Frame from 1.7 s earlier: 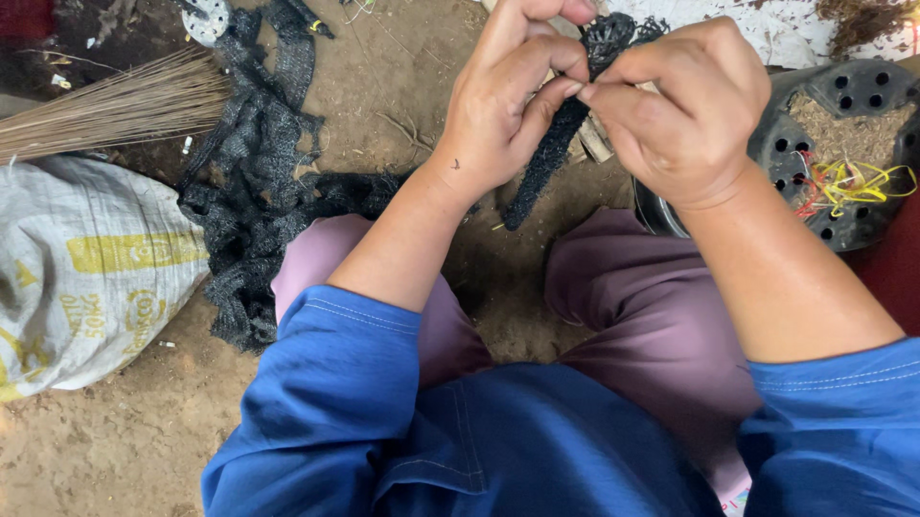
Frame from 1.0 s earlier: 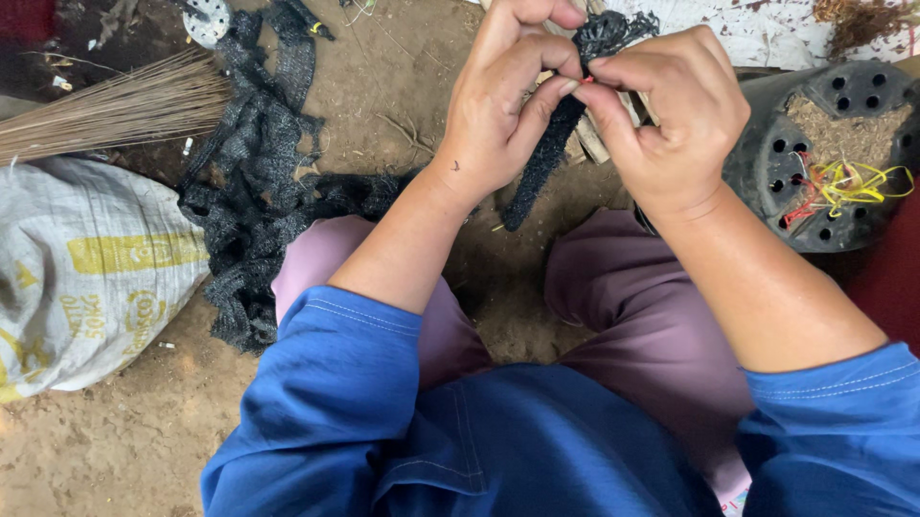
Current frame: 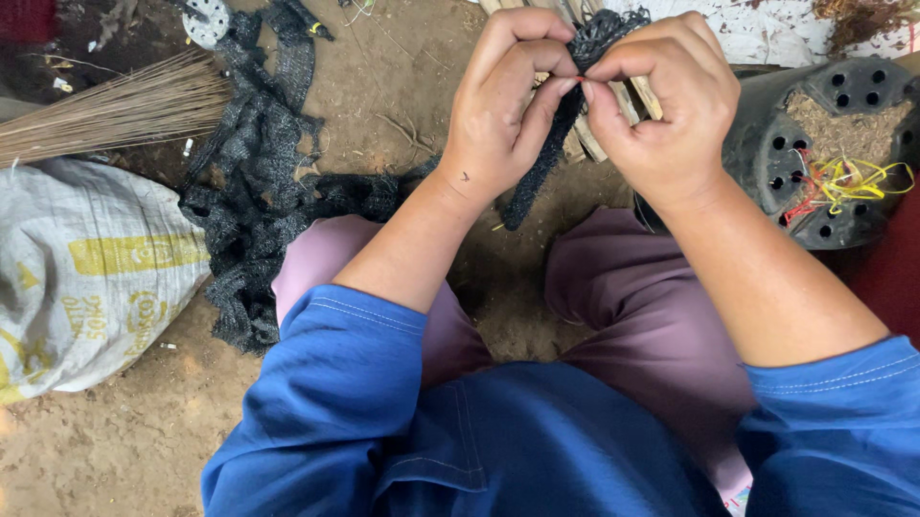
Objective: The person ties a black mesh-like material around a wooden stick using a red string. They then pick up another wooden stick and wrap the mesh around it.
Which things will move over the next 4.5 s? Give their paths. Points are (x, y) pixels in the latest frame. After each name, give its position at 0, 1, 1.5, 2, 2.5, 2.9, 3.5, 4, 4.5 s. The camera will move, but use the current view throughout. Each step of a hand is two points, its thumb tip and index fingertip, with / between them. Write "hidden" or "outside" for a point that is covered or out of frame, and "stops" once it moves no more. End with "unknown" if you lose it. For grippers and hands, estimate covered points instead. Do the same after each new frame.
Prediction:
red string: (581, 78) (563, 87) (552, 91) (549, 89) (560, 92) (559, 83) (556, 88) (544, 90) (552, 93)
left hand: (570, 80)/(565, 68) (542, 90)/(546, 100) (532, 97)/(537, 92) (531, 82)/(536, 72) (564, 105)/(550, 90) (542, 84)/(543, 79) (547, 100)/(541, 98) (530, 87)/(521, 99) (542, 88)/(538, 84)
right hand: (602, 88)/(610, 80) (597, 103)/(607, 98) (593, 95)/(613, 101) (605, 82)/(617, 87) (609, 78)/(619, 83) (604, 76)/(614, 82) stops

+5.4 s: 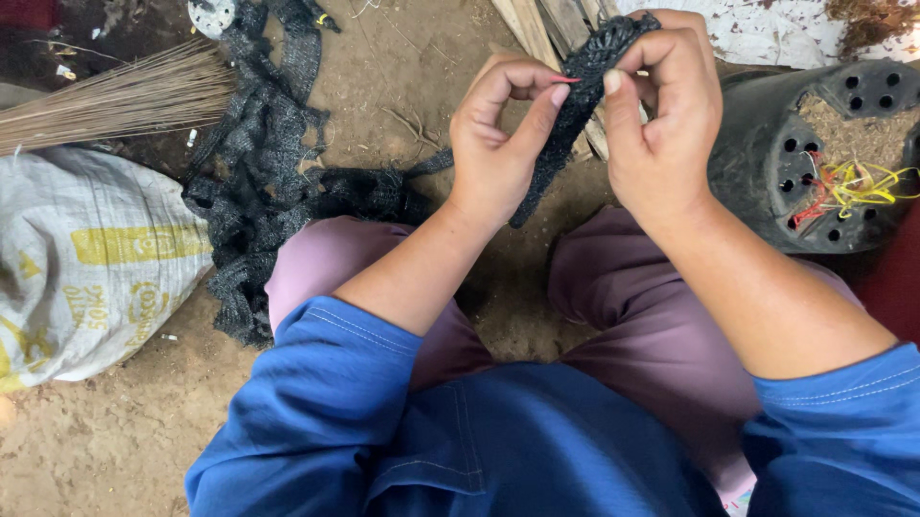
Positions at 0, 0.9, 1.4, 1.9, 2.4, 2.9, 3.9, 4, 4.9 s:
red string: (566, 79) (577, 78) (577, 78) (585, 71) (589, 76) stops
left hand: (560, 91)/(557, 85) (574, 86)/(564, 83) (571, 84)/(562, 78) (573, 68)/(565, 62) (563, 68)/(572, 64) (583, 82)/(579, 73) (578, 86)/(578, 78) (576, 87)/(585, 76) (576, 86)/(579, 80)
right hand: (618, 68)/(629, 69) (612, 70)/(624, 78) (607, 71)/(621, 77) (611, 92)/(613, 86) (617, 82)/(607, 90) (615, 86)/(613, 86) (609, 94)/(609, 106) (614, 88)/(617, 106) (594, 87)/(616, 88)

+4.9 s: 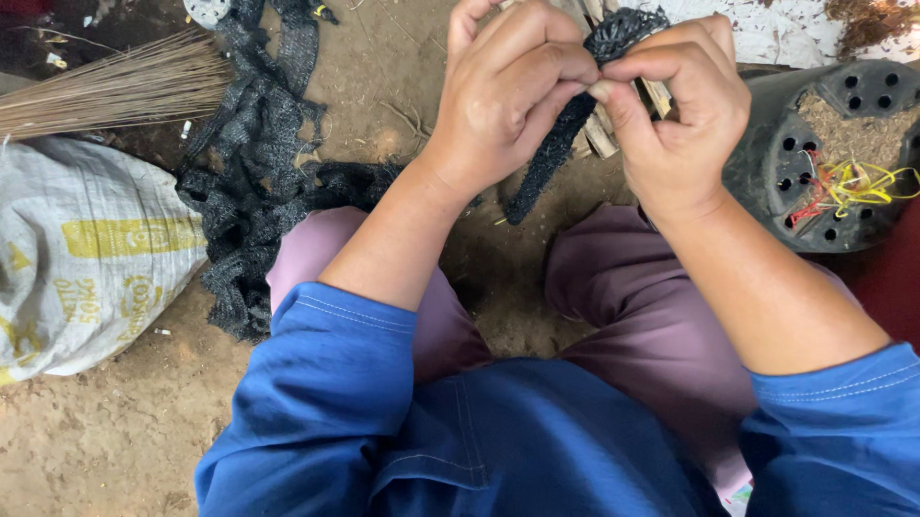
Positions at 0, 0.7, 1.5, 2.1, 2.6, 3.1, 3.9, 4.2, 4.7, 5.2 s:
left hand: (580, 82)/(584, 75) (568, 85)/(586, 71) (564, 99)/(585, 88) (560, 102)/(583, 90) (570, 105)/(578, 115) (567, 110)/(573, 109) (564, 100)/(580, 80) (568, 90)/(578, 73) (579, 90)/(583, 77) (584, 95)/(578, 84)
right hand: (598, 83)/(620, 84) (609, 88)/(623, 91) (609, 97)/(619, 85) (612, 107)/(622, 99) (602, 110)/(620, 99) (606, 119)/(612, 103) (626, 107)/(621, 107) (606, 96)/(610, 92) (609, 99)/(615, 91) (609, 90)/(615, 91)

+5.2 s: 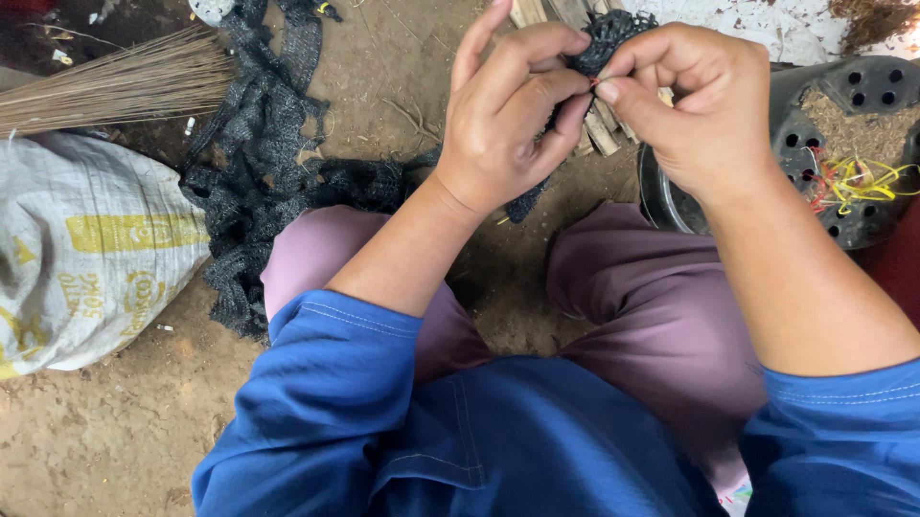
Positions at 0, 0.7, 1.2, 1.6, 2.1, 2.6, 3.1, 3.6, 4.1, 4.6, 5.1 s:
red string: (594, 80) (584, 95) (581, 95) (596, 82) (596, 76) (586, 80) (587, 77) (586, 84) (582, 85) (587, 78) (585, 77)
left hand: (583, 95)/(577, 85) (572, 103)/(565, 94) (554, 93)/(543, 102) (575, 91)/(564, 77) (577, 90)/(568, 74) (558, 88)/(559, 74) (566, 91)/(562, 77) (564, 81)/(558, 77) (546, 95)/(547, 85) (568, 92)/(558, 82) (576, 88)/(560, 85)
right hand: (608, 90)/(614, 91) (600, 100)/(612, 102) (610, 100)/(626, 109) (622, 83)/(627, 89) (617, 79)/(624, 76) (606, 85)/(617, 71) (608, 85)/(619, 78) stops

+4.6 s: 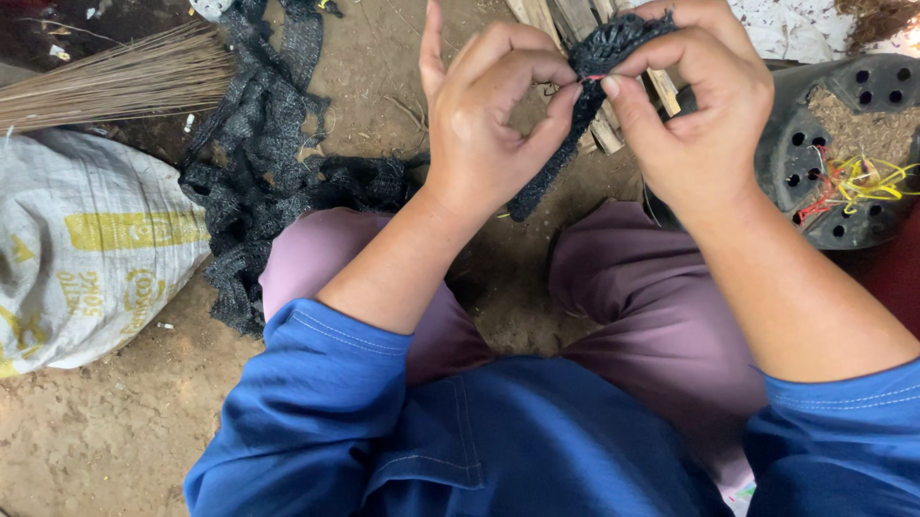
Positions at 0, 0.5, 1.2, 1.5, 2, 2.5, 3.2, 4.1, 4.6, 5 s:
stick wrapped in black mesh: (575, 121) (574, 121) (571, 123) (571, 124) (572, 123) (572, 124) (572, 124) (561, 139) (554, 124) (547, 98)
red string: (592, 78) (590, 76) (584, 86) (584, 85) (588, 83) (585, 82) (587, 88) (585, 100) (601, 18) outside
left hand: (573, 92)/(563, 81) (581, 87)/(565, 85) (565, 101)/(553, 94) (559, 101)/(556, 96) (575, 107)/(566, 94) (576, 99)/(561, 90) (564, 92)/(545, 92) (540, 97)/(539, 25) (569, 125)/(570, 104) (550, 102)/(548, 74)
right hand: (624, 85)/(631, 80) (622, 92)/(626, 81) (610, 94)/(621, 85) (610, 90)/(622, 85) (611, 90)/(622, 84) (609, 91)/(621, 86) (615, 94)/(622, 89) (580, 117)/(604, 56) (599, 59)/outside (561, 46)/outside

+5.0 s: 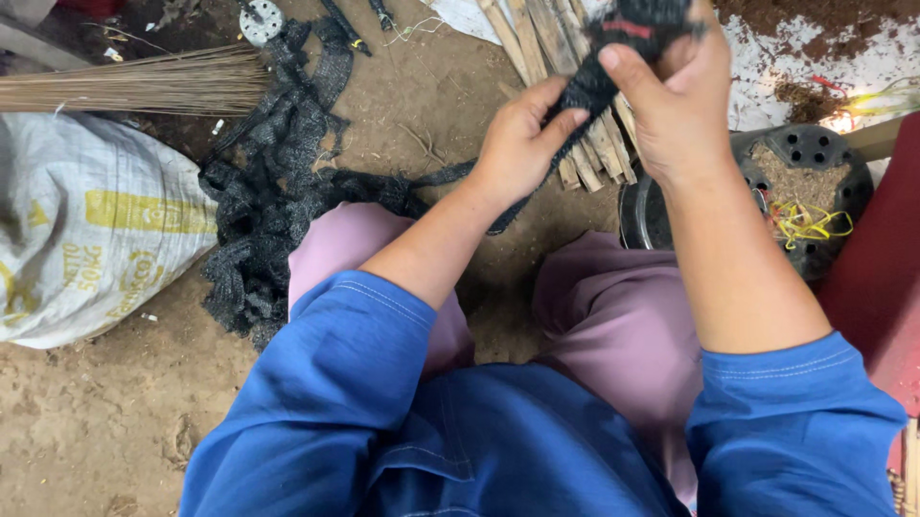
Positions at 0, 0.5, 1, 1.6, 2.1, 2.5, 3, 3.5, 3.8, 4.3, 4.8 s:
stick wrapped in black mesh: (582, 103) (463, 99) (450, 56) (499, 84) (500, 53) outside outside outside outside stops
flat greyish wooden stick: (563, 60) (563, 60) (563, 60) (563, 60) (563, 60) (563, 60) (563, 60) (563, 60) (563, 60) (563, 60) outside
left hand: (581, 111)/(581, 90) (385, 6)/outside (437, 18)/(445, 14) (500, 73)/(487, 37) (513, 69)/(482, 26) (611, 148)/(607, 130) (617, 145)/(615, 123) (582, 95)/(579, 72) (600, 137)/(600, 113) (643, 276)/(652, 230) (611, 247)/(616, 209)
right hand: (601, 61)/(637, 16) (534, 194)/(521, 169) (521, 208)/(543, 145) (532, 233)/(514, 209) (533, 202)/(521, 189) (538, 144)/(545, 122) (455, 84)/(467, 40) (423, 17)/outside (442, 107)/(441, 111) (581, 131)/(590, 120) (583, 134)/(606, 104)

